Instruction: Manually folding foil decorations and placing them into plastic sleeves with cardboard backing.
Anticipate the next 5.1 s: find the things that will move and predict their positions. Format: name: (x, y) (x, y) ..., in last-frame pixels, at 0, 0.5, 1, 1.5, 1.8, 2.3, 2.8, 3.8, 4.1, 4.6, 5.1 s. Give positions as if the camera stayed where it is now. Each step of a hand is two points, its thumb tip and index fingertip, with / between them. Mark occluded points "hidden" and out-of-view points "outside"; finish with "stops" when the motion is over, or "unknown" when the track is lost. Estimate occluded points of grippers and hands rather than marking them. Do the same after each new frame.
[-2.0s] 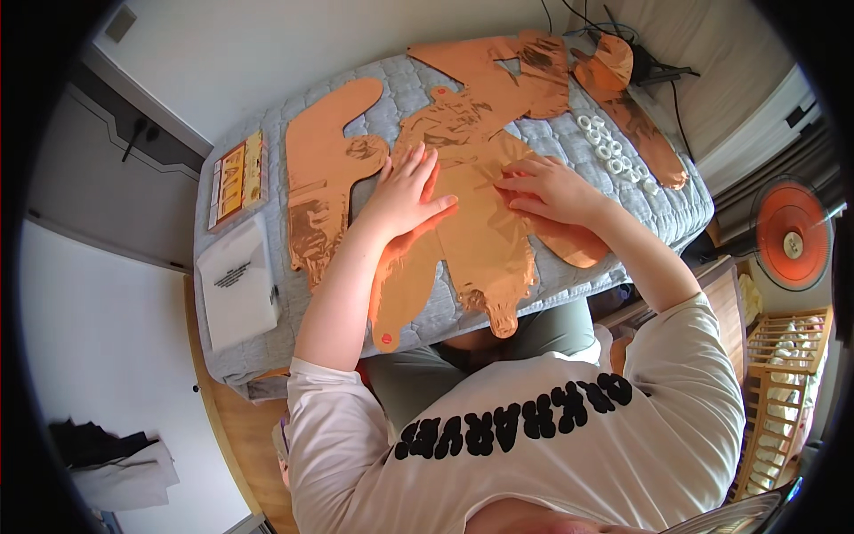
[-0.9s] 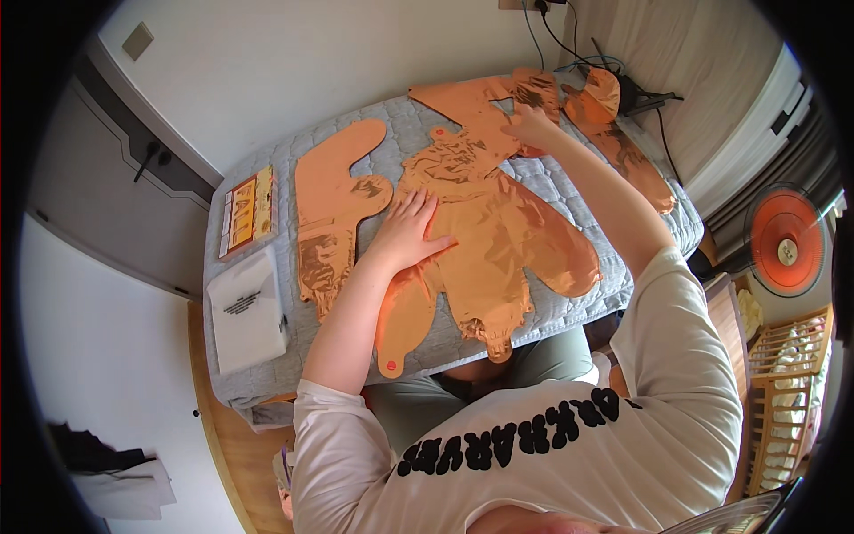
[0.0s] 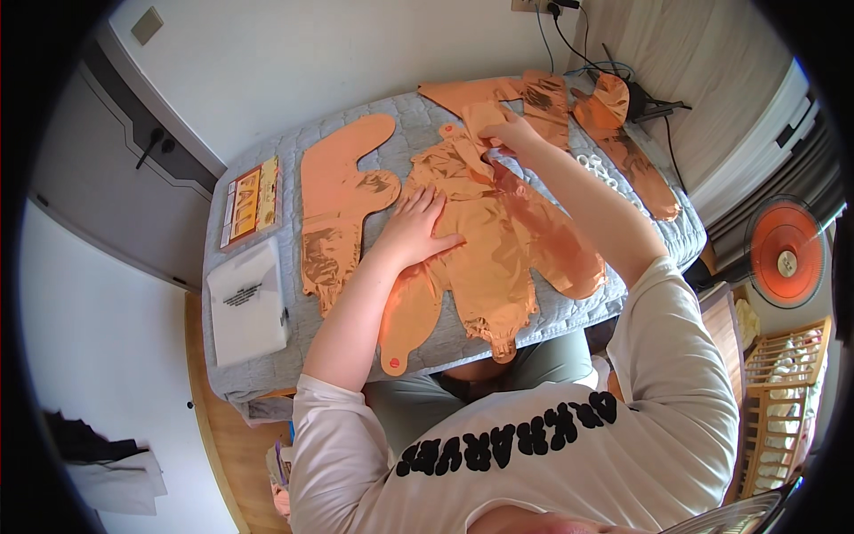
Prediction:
copper foil leaf-shaped balloon: (475, 227) (480, 228) (482, 229) (476, 228) (473, 226) (468, 231) (463, 237) (455, 232) (445, 233) stops
right hand: (480, 133)/(487, 121) (462, 156)/(457, 142) (571, 234)/(578, 229) (512, 233)/(495, 227) (500, 212)/(492, 179) (486, 220)/(483, 176) (472, 220)/(478, 172) (464, 224)/(478, 175) (457, 225)/(469, 173) (459, 225)/(469, 174) unknown

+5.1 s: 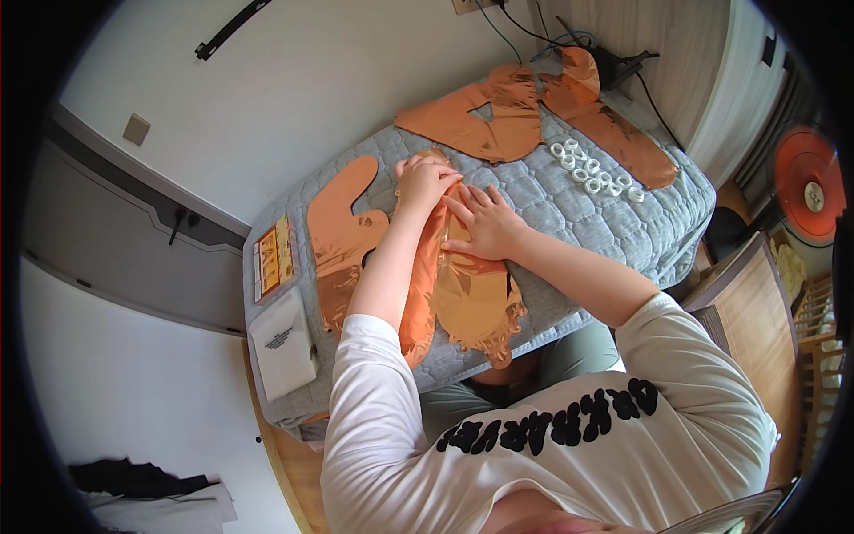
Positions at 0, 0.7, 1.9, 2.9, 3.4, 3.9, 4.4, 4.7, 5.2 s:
left hand: (458, 176)/(451, 173) (457, 179)/(444, 161) (484, 260)/(486, 254) (500, 333)/(510, 299) (437, 325)/(452, 309) (467, 308)/(478, 300) (477, 317)/(461, 277) (477, 316)/(460, 260) (475, 318)/(450, 246)

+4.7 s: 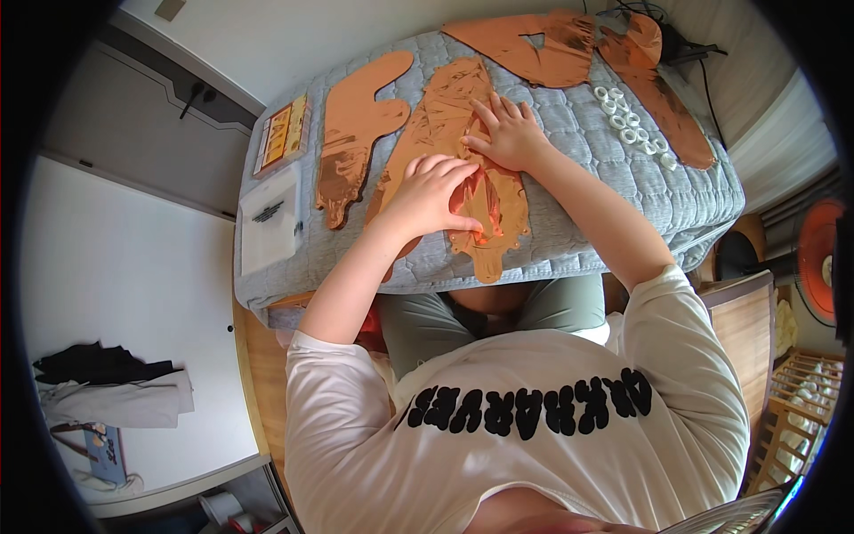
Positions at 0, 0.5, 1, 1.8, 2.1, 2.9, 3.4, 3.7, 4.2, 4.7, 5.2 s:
copper foil leaf-shaped balloon: (462, 163) (463, 164) (463, 164) (463, 164) (466, 163) (477, 158) stops
left hand: (477, 227)/(474, 165) (474, 229)/(468, 150) (476, 235)/(470, 190) (469, 293)/(473, 280) (409, 268)/(425, 284) (503, 199)/(508, 193) (468, 158)/(448, 112) (474, 157)/(456, 113) (477, 161)/(468, 120) (473, 154)/(467, 117) (477, 163)/(475, 125)

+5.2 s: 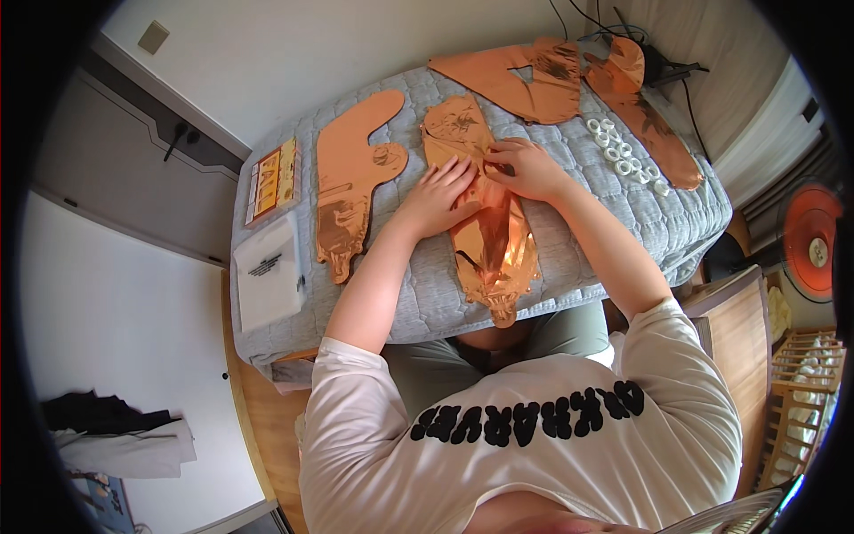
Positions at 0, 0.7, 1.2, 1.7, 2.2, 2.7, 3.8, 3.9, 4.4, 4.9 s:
left hand: (477, 206)/(472, 167) (482, 214)/(476, 166) (480, 211)/(477, 163) (465, 182)/(466, 149) (438, 173)/(426, 148) (436, 178)/(427, 146) (466, 202)/(466, 170) (469, 205)/(466, 171) (487, 227)/(469, 172) unknown
right hand: (495, 174)/(488, 157) (492, 172)/(484, 159) (503, 239)/(505, 231) (482, 261)/(455, 242) (481, 265)/(457, 246) (478, 266)/(453, 248) (485, 259)/(458, 240) (491, 224)/(468, 225) (494, 188)/(494, 175) (537, 229)/(519, 216)

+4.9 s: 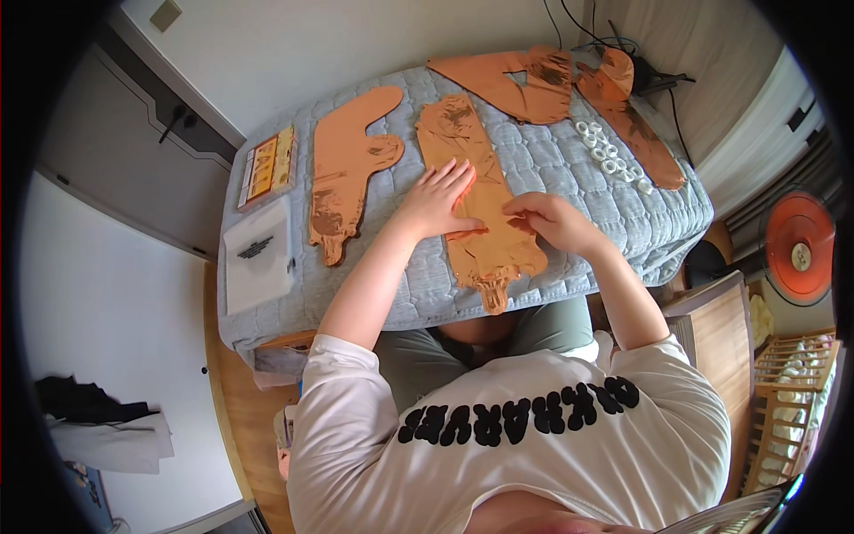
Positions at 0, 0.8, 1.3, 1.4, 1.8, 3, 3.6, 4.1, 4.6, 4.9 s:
copper foil leaf-shaped balloon: (475, 198) (472, 202) (471, 201) (473, 201) (475, 200) (478, 195) (472, 197) (472, 208) (477, 225) (480, 230)
right hand: (527, 221)/(510, 208) (498, 237)/(484, 223) (506, 249)/(498, 245) (505, 247)/(496, 242) (499, 234)/(495, 208) (595, 314)/(591, 300) (540, 216)/(517, 205) (532, 232)/(508, 220) (520, 272)/(497, 258) (523, 276)/(500, 261)

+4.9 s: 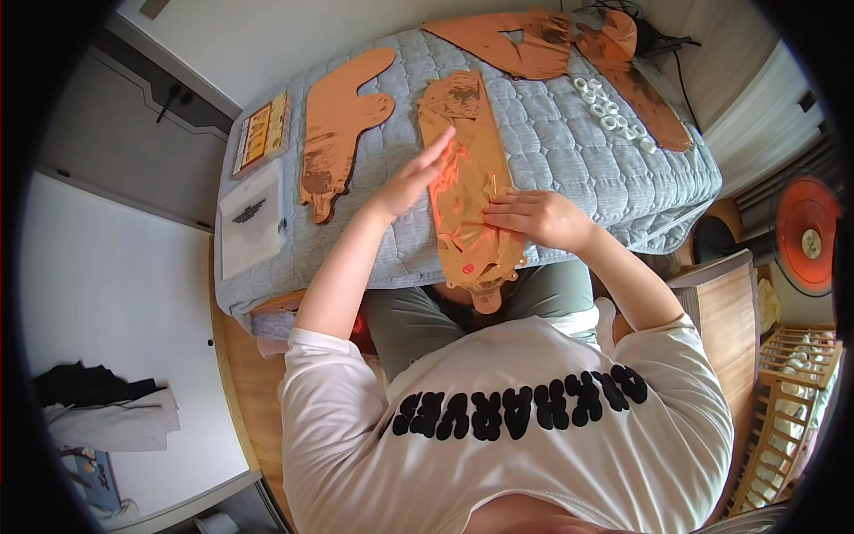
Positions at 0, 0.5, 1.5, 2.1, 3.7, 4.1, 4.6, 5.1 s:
copper foil leaf-shaped balloon: (471, 183) (475, 192) (473, 190) (469, 155) (467, 149) stops
left hand: (450, 168)/(454, 132) (459, 245)/(481, 217) (458, 243)/(480, 220) (453, 207)/(460, 203) (482, 250)/(482, 207) (483, 248)/(483, 207) (483, 247)/(485, 212) (485, 247)/(490, 210)
right hand: (517, 230)/(492, 214) (523, 238)/(500, 223) (519, 242)/(497, 234) (497, 198)/(489, 187) (491, 184)/(493, 177) (520, 196)/(522, 166) (525, 204)/(523, 183) (532, 233)/(515, 216)

